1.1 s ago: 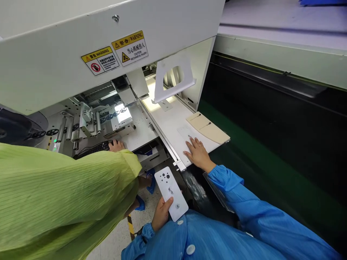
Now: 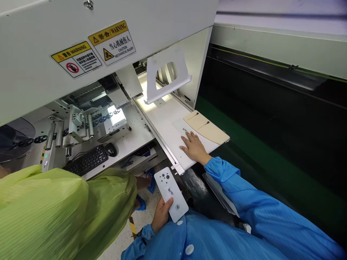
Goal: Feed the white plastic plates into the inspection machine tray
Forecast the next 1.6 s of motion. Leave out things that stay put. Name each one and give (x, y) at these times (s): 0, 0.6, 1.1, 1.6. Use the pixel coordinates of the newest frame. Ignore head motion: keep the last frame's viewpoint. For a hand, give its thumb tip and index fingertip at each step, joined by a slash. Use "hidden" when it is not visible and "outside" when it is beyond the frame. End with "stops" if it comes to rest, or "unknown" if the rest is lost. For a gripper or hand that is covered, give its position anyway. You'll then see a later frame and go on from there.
white phone back plate with camera holes: (171, 194) (171, 195) (167, 186) (171, 201)
left hand: (173, 197)/(175, 192) (171, 198)/(174, 191) (171, 193)/(172, 184) (175, 208)/(178, 201)
right hand: (181, 146)/(182, 137) (181, 148)/(182, 138) (177, 212)/(178, 191) (183, 221)/(181, 204)

